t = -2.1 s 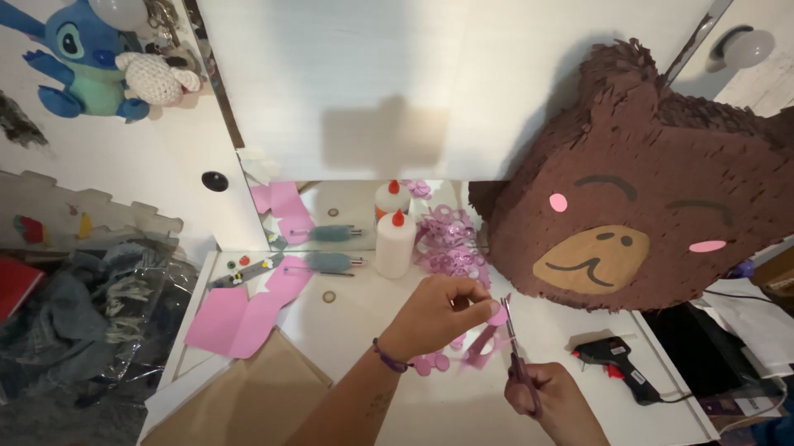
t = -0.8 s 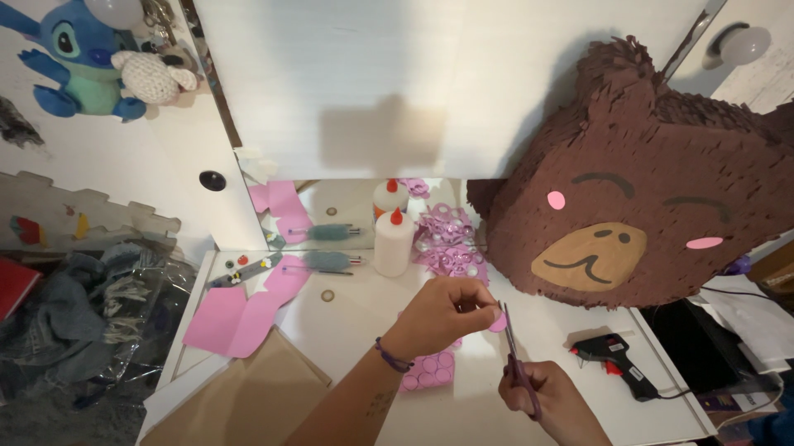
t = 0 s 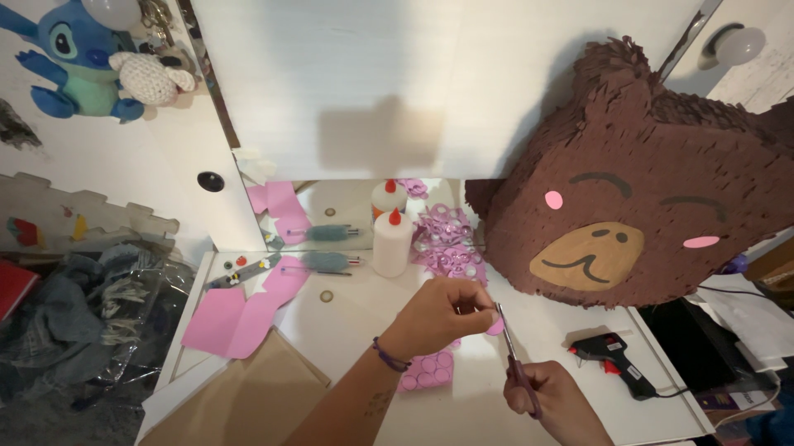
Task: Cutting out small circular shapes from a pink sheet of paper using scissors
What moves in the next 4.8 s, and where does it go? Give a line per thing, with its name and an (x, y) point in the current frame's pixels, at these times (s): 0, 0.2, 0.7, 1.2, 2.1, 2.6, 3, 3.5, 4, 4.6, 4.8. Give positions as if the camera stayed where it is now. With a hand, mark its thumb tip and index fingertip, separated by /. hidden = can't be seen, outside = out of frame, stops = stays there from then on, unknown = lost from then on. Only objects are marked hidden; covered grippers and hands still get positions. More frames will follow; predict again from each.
purple-handled scissors: (514, 357) (552, 359) (444, 396) (507, 362) (568, 388) (564, 339) (538, 334) (536, 339) (478, 269) (465, 268) (496, 292)
pink sheet with drawn circles: (428, 369) (428, 369) (428, 368) (454, 331) (513, 356) (485, 292) (488, 277) (486, 268) (436, 229) (434, 224) (442, 232)
small pink paper circle: (495, 325) (492, 317) (469, 270) hidden hidden hidden hidden hidden hidden hidden hidden
small pink paper scrap: hidden hidden hidden hidden hidden hidden hidden (490, 354) (458, 285) hidden hidden
left hand: (489, 318)/(484, 326) (491, 309)/(486, 320) (465, 268)/(462, 277) (451, 256)/(445, 264) (510, 323)/(522, 293) (465, 277)/(473, 278) (466, 269)/(466, 267) (462, 263)/(464, 263) (413, 234)/(411, 229) (413, 235)/(408, 224) (426, 244)/(416, 225)
right hand: (515, 405)/(523, 404) (554, 386)/(555, 385) (453, 413)/(459, 385) (485, 359)/(512, 353) (548, 362)/(576, 372) (536, 347)/(575, 338) (501, 354)/(535, 337) (501, 342)/(535, 332) (462, 266)/(474, 261) (451, 292)/(463, 273) (483, 302)/(507, 293)

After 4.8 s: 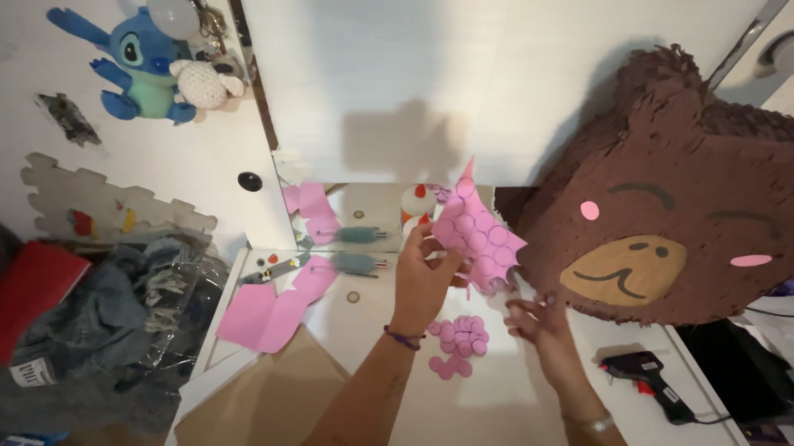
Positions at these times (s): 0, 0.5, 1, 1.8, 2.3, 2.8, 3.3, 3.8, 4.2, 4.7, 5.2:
purple-handled scissors: (526, 301) (620, 319) (600, 311) (561, 363) (572, 364) (573, 363) (572, 361) (564, 357) (559, 356) (558, 357) (580, 356)
pink sheet with drawn circles: (476, 238) (538, 282) (535, 332) (536, 334) (544, 339) (541, 339) (536, 336) (527, 334) (517, 336) (508, 336) (529, 318)
left hand: (459, 249)/(448, 230) (520, 300)/(513, 278) (521, 320)/(511, 275) (530, 306)/(507, 321) (540, 317)/(527, 325) (540, 316)/(517, 334) (534, 312)/(508, 326) (525, 304)/(492, 321) (521, 302)/(498, 318) (515, 300)/(514, 307) (542, 330)/(549, 332)
right hand: (512, 310)/(537, 302) (576, 312)/(622, 308) (569, 324)/(618, 320) (526, 392)/(545, 400) (542, 373)/(525, 371) (537, 373)/(549, 387) (532, 370)/(548, 390) (538, 388)/(557, 397) (535, 384)/(555, 401) (541, 394)/(556, 403) (555, 383)/(589, 401)

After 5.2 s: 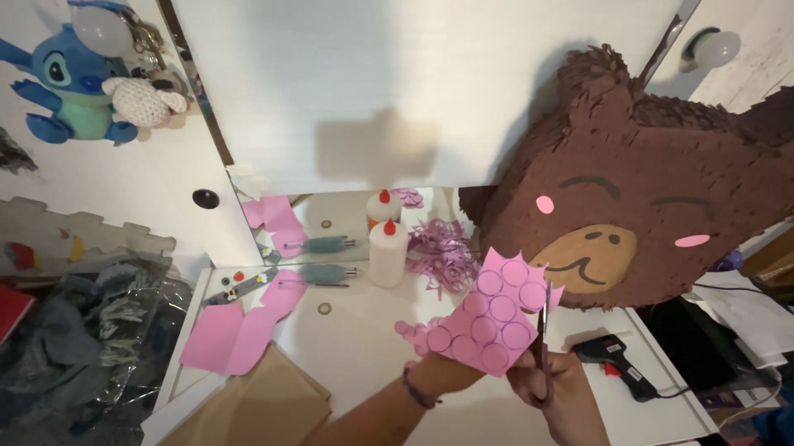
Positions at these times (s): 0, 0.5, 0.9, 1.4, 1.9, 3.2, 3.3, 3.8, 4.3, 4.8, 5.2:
purple-handled scissors: (543, 348) (517, 352) (514, 347) (512, 343) (514, 345) (511, 350) (511, 350) (511, 352) (509, 354) (506, 354) (501, 356)
pink sheet with drawn circles: (491, 316) (463, 286) (464, 288) (459, 286) (460, 280) (475, 274) (476, 274) (480, 266) (485, 262) (488, 273) (494, 272)
left hand: (504, 326)/(511, 327) (487, 300)/(487, 309) (495, 304)/(481, 287) (494, 300)/(480, 290) (491, 298)/(474, 292) (486, 306)/(458, 324) (486, 307)/(464, 327) (482, 303)/(467, 316) (481, 301)/(466, 305) (478, 312)/(470, 314) (474, 301)/(472, 302)
right hand: (522, 376)/(554, 390) (502, 397)/(503, 398) (497, 381)/(501, 392) (492, 363)/(494, 390) (501, 390)/(505, 396) (500, 380)/(503, 393) (495, 377)/(506, 396) (507, 399)/(508, 396) (509, 403)/(514, 401) (510, 407)/(508, 401) (505, 408)/(511, 402)

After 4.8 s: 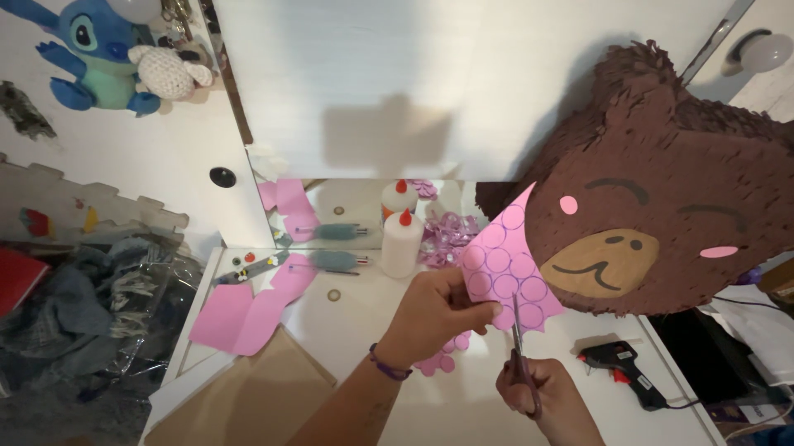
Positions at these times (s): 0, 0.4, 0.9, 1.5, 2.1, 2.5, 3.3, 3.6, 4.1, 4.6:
pink sheet with drawn circles: (510, 270) (518, 270) (549, 266) (557, 279) (560, 312) (556, 335) (546, 339) (548, 337) (548, 350) (551, 351)
left hand: (497, 310)/(488, 311) (495, 298)/(492, 299) (512, 311)/(486, 329) (502, 314)/(498, 324) (498, 306)/(495, 319) (499, 313)/(492, 323) (498, 307)/(492, 319) (506, 309)/(501, 327) (505, 318)/(495, 326) (498, 306)/(501, 318)

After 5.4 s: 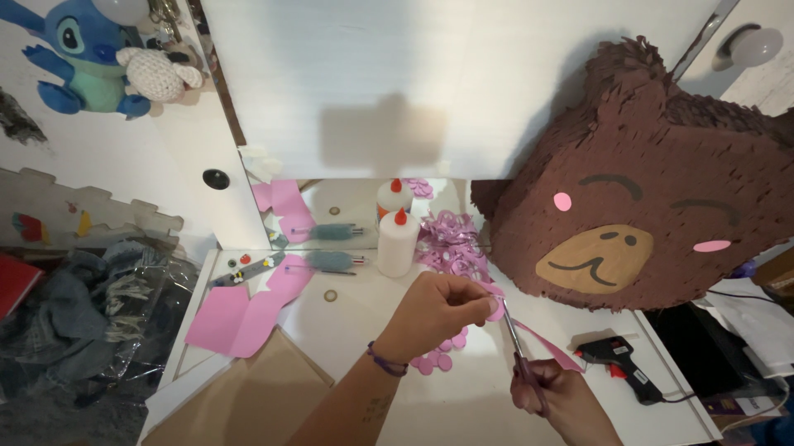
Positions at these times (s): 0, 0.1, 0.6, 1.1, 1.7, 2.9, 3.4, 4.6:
purple-handled scissors: (520, 354) (520, 355) (538, 375) (544, 387) (566, 381) (556, 370) (546, 392) (588, 356)
pink sheet with drawn circles: (551, 348) (552, 349) (556, 355) (539, 356) (529, 380) (461, 280) (532, 285) (548, 322)
small pink paper circle: (494, 307) (495, 308) (519, 329) hidden hidden hidden hidden hidden
left hand: (492, 302)/(492, 317) (494, 304)/(493, 316) (515, 324)/(513, 341) (448, 334)/(444, 325) (521, 371)/(510, 357) (433, 282)/(440, 287) (515, 304)/(505, 296) (553, 344)/(558, 347)
right hand: (517, 399)/(523, 398) (525, 401)/(529, 403) (538, 407)/(543, 424) (532, 405)/(547, 429) (550, 394)/(560, 423) (553, 375)/(544, 373) (541, 393)/(532, 411) (568, 373)/(559, 395)

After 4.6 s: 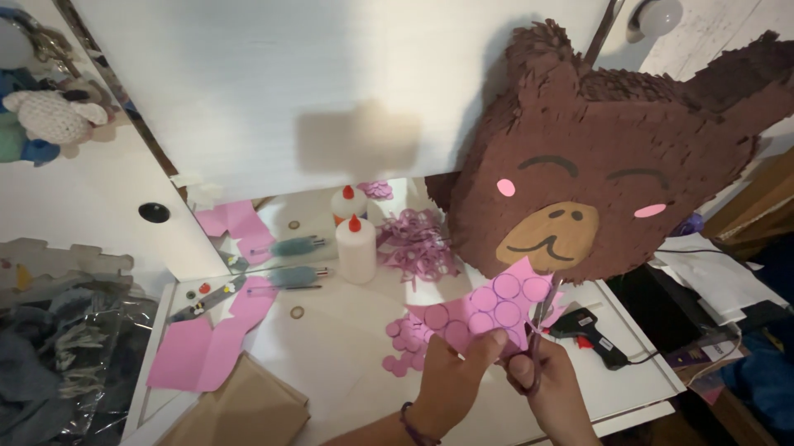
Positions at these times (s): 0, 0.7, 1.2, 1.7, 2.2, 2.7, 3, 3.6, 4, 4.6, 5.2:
purple-handled scissors: (536, 337) (543, 339) (544, 339) (536, 337) (534, 339) (529, 340) (526, 341) (502, 351) stops
pink sheet with drawn circles: (490, 311) (492, 314) (490, 313) (480, 300) (475, 294) (469, 285) (464, 280) (434, 288) (439, 294) (441, 278) (446, 269)
left hand: (498, 332)/(505, 333) (502, 337)/(501, 348) (508, 338)/(513, 350) (490, 326)/(468, 349) (482, 319)/(449, 345) (467, 308)/(444, 329) (462, 302)/(453, 317) (476, 304)/(481, 312) (482, 308)/(462, 324) (481, 307)/(444, 337) (477, 308)/(437, 333)
right hand: (516, 357)/(517, 378) (524, 356)/(526, 374) (528, 360)/(512, 366) (528, 364)/(518, 382) (511, 362)/(521, 387) (517, 380)/(524, 390) (518, 386)/(525, 389) (492, 400)/(498, 399) (496, 396)/(492, 392) (500, 394)/(501, 392) (502, 398)/(499, 395)

